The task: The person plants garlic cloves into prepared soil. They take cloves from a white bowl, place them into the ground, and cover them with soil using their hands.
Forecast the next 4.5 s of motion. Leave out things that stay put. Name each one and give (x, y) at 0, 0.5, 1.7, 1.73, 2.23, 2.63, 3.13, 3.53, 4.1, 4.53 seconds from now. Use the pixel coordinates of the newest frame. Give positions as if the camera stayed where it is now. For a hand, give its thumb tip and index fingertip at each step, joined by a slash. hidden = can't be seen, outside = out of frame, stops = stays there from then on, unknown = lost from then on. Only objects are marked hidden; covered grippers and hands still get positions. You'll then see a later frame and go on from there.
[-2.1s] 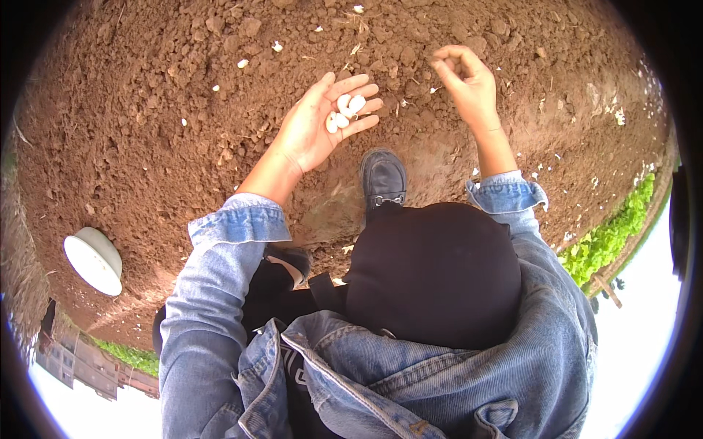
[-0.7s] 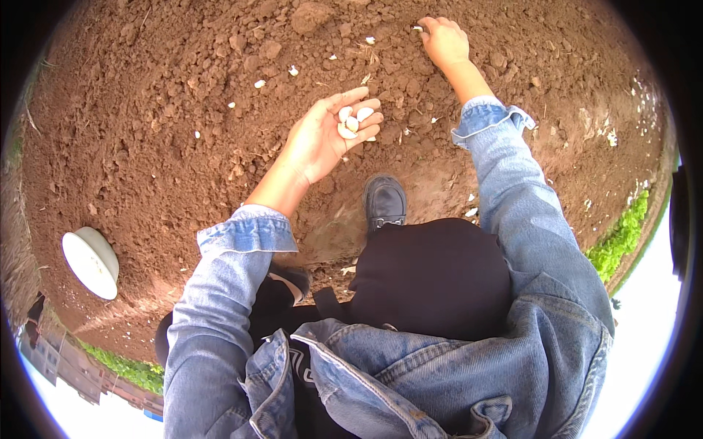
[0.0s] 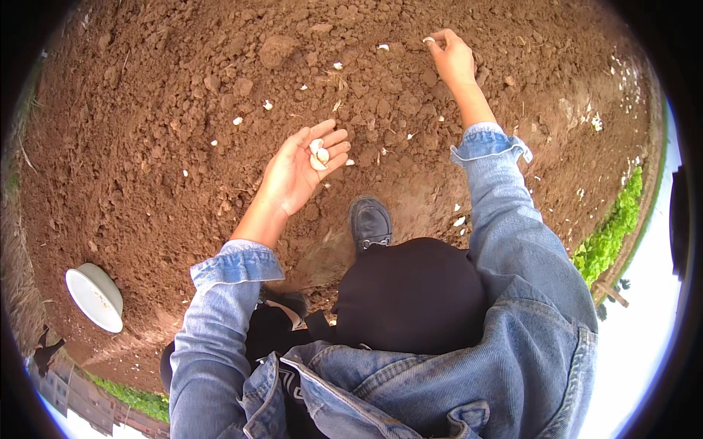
garlic clove: hidden hidden (323, 145) (324, 145) (340, 125) (336, 127) (337, 137) (417, 59) (444, 30) (444, 31)
garlic clove: hidden hidden hidden hidden hidden hidden hidden hidden (323, 144) (322, 117)
bunch of garlic cloves: (319, 155) (312, 156) (318, 148) (318, 148) (306, 136) (312, 135) (314, 145) (300, 144) hidden hidden
left hand: (305, 126)/(332, 125) (298, 129)/(323, 127) (301, 119)/(330, 115) (302, 120)/(330, 115) (327, 133)/(331, 126) (335, 135)/(336, 136) (330, 146)/(334, 146) (328, 134)/(332, 137) (325, 133)/(334, 126) (320, 117)/(324, 107)
right hand: (425, 41)/(430, 40) (424, 37)/(428, 32) (335, 146)/(334, 135) (334, 148)/(332, 137) (342, 133)/(344, 119) (344, 130)/(335, 120) (339, 129)/(326, 134) (425, 61)/(414, 54) (443, 30)/(448, 30) (418, 32)/(417, 20)

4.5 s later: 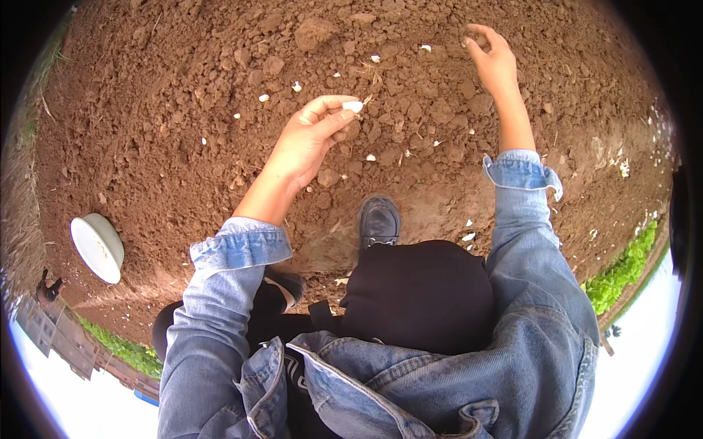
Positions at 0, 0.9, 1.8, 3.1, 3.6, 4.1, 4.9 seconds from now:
garlic clove: (353, 106) hidden (522, 44) (522, 44) hidden hidden hidden
garlic clove: (342, 144) (332, 137) (362, 112) hidden hidden hidden hidden
left hand: (349, 111)/(356, 102) (342, 117)/(351, 113) (350, 80)/(370, 83) (350, 169)/(348, 117) (304, 105)/(294, 76) (299, 93)/(287, 64) (289, 92)/(293, 68)
right hand: (466, 40)/(467, 27) (524, 44)/(525, 45) (370, 121)/(371, 107) (535, 40)/(548, 38) (412, 39)/(432, 12) (322, 72)/(332, 37) (456, 84)/(465, 63)

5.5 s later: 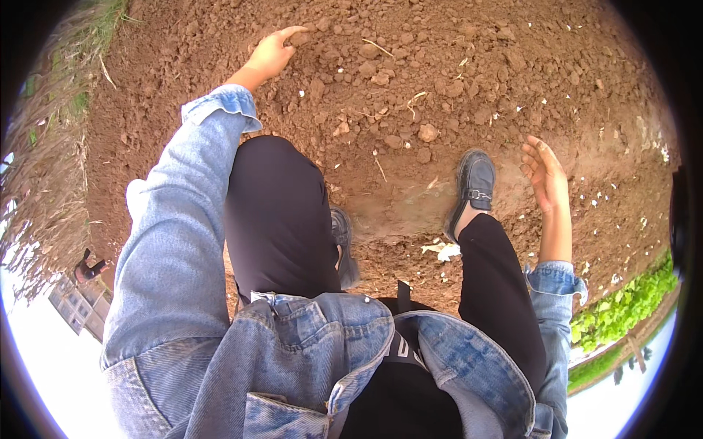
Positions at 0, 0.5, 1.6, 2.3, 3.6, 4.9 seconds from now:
left hand: (295, 53)/(304, 36) (319, 56)/(298, 29) (343, 81)/(362, 50) (508, 83)/(510, 52) (408, 138)/(434, 115) (288, 125)/(287, 114)
right hand: (541, 145)/(529, 138) (539, 186)/(531, 178) (530, 157)/(519, 149) (534, 213)/(526, 204) (537, 187)/(526, 179) (517, 162)/(516, 161)

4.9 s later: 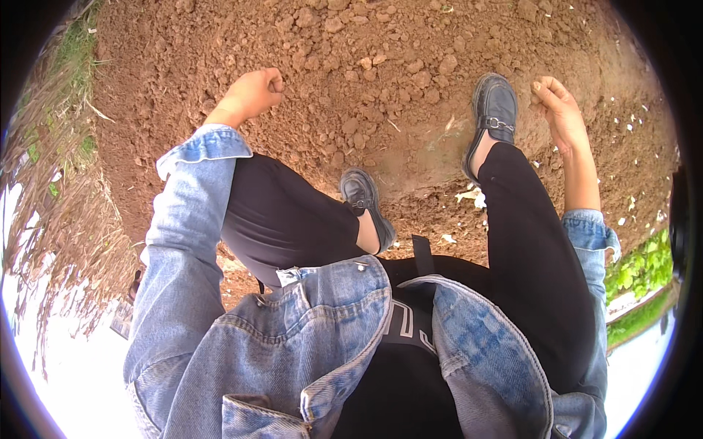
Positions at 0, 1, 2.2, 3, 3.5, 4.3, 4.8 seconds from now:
white bowl: hidden (181, 224) (179, 225) (179, 225) (181, 226) (245, 21) (344, 21)
left hand: (280, 99)/(276, 89) (204, 237)/(219, 232) (253, 126)/(240, 120) (201, 147)/(206, 148) (195, 235)/(194, 226) (197, 95)/(204, 83) (243, 48)/(221, 31)
right hand: (536, 84)/(535, 84) (576, 79)/(574, 81) (554, 92)/(553, 91) (562, 95)/(561, 94) (553, 94)/(552, 94) (503, 70)/(511, 67) (518, 74)/(519, 70)

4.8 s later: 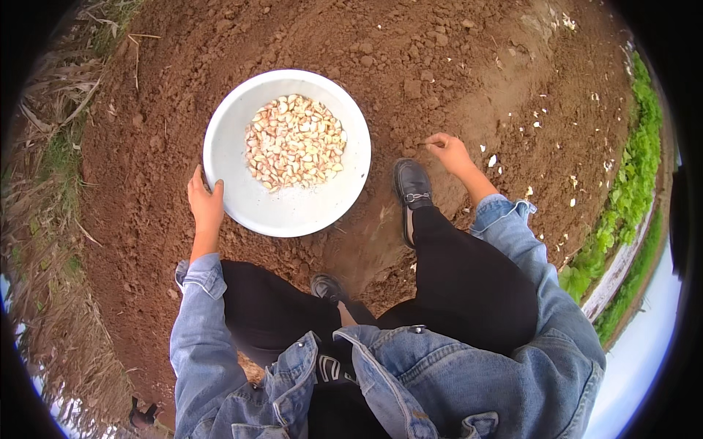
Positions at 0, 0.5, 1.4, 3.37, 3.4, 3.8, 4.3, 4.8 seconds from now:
bunch of garlic cloves: hidden hidden (308, 157) (300, 157) (295, 156) (278, 172) (314, 187) (299, 180)
left hand: (217, 183)/(197, 168) (284, 160)/(279, 145) (307, 162)/(307, 152) (312, 161)/(306, 157) (308, 159)/(303, 156) (280, 158)/(285, 158) (313, 192)/(313, 185) (295, 168)/(302, 168)
right hand: (428, 148)/(429, 143) (451, 162)/(452, 161) (453, 180)/(458, 183) stops

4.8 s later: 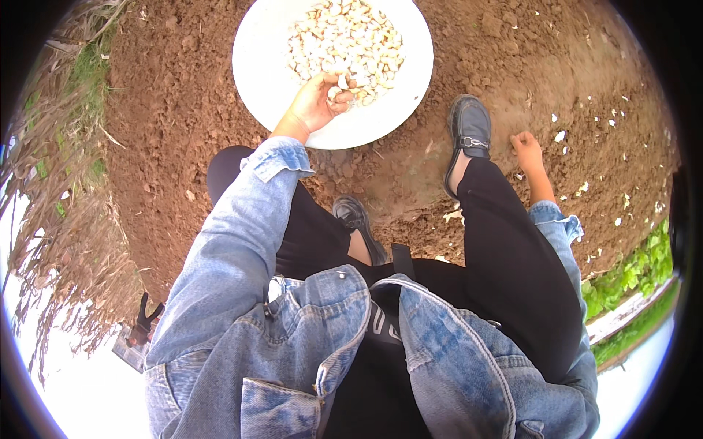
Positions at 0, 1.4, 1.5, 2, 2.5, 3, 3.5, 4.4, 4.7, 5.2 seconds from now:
bunch of garlic cloves: (338, 90) (301, 75) (308, 76) (320, 62) (316, 77) (336, 63) (316, 68) (335, 75) (312, 62) hidden
left hand: (335, 76)/(344, 78) (295, 55)/(302, 59) (308, 55)/(312, 57) (324, 62)/(321, 50) (313, 56)/(321, 58) (342, 66)/(336, 60) (306, 51)/(314, 49) (336, 62)/(339, 64) (297, 39)/(314, 45) (304, 44)/(293, 41)

